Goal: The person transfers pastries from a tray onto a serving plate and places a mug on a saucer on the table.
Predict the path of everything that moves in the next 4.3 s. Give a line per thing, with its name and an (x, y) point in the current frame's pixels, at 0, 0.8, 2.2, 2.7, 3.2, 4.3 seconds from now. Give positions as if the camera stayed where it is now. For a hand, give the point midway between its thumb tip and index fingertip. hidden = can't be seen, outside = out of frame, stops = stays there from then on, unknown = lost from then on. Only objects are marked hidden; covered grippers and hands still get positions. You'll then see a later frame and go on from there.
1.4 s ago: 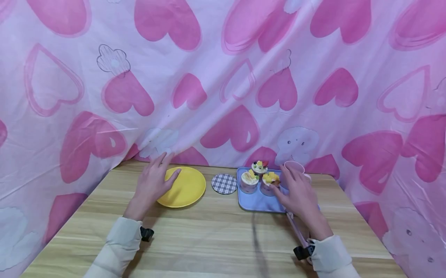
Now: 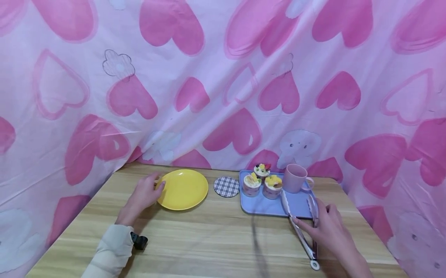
white-tipped metal tongs: (304, 227) (305, 227) (298, 220) (296, 216) (293, 211) (290, 203)
right hand: (307, 210) (307, 227) (300, 226) (298, 221) (298, 215) (295, 209)

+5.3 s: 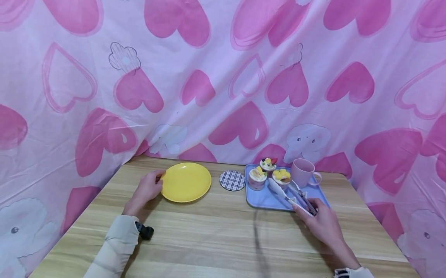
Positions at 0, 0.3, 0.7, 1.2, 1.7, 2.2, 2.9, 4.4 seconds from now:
white-tipped metal tongs: (297, 198) (300, 196) (300, 197) (301, 194) (301, 192) (294, 186) (279, 178) (254, 178)
cupcake with yellow mango topping: (281, 179) (282, 178) (282, 178) (284, 174) (283, 170) (277, 165) (261, 157) (236, 160)
right hand: (303, 205) (305, 203) (305, 202) (308, 200) (307, 197) (301, 192) (285, 183) (258, 183)

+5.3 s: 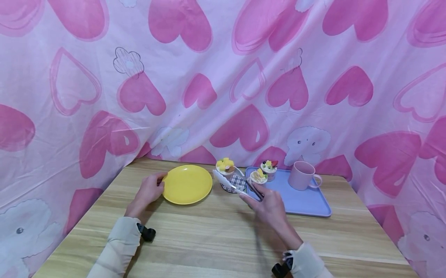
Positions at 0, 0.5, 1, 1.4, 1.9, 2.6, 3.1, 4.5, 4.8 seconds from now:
white-tipped metal tongs: (242, 188) (234, 189) (228, 190) (222, 190) (217, 188) (209, 187) stops
cupcake with yellow mango topping: (225, 169) (218, 172) (211, 175) (206, 175) (202, 175) (194, 173) stops
right hand: (246, 190) (239, 192) (232, 193) (227, 193) (220, 193) (212, 191) stops

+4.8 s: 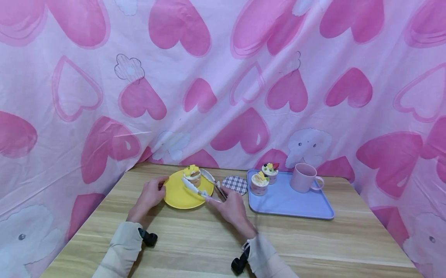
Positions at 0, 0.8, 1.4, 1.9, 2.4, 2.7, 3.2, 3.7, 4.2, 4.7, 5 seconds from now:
white-tipped metal tongs: (210, 189) (219, 195) (232, 197) (243, 197) (252, 198) (258, 199) (266, 194) (273, 193) (275, 194) stops
right hand: (211, 195) (222, 199) (232, 202) (242, 205) (255, 203) (260, 202) (268, 197) (275, 194) (279, 196) (279, 199) (279, 201)

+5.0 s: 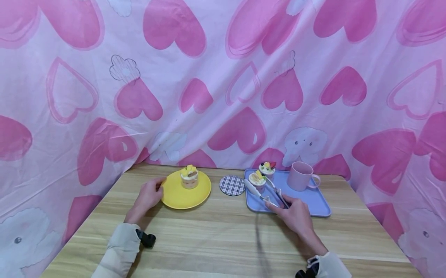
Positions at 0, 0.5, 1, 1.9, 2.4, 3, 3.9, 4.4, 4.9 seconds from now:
white-tipped metal tongs: (272, 196) (272, 197) (272, 197) (268, 197) (263, 198) (256, 200) (247, 200) (243, 201) (241, 200)
cream cupcake with yellow and green topping: (257, 181) (257, 182) (258, 180) (252, 181) (246, 182) (240, 183) (231, 185) (226, 185) (224, 184)
right hand: (276, 200) (276, 201) (276, 200) (272, 200) (267, 201) (261, 202) (251, 204) (246, 204) (244, 204)

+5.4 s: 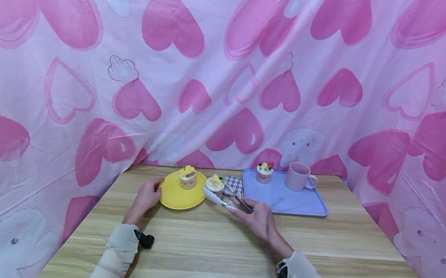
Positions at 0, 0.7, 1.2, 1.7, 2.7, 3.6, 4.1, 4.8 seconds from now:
white-tipped metal tongs: (233, 201) (226, 200) (220, 199) (214, 201) (217, 206) (209, 208) (219, 208) (239, 204)
cream cupcake with yellow and green topping: (215, 186) (208, 186) (202, 185) (195, 187) (190, 190) (180, 192) stops
right hand: (236, 205) (228, 203) (222, 203) (214, 203) (219, 209) (211, 211) (220, 211) (240, 209)

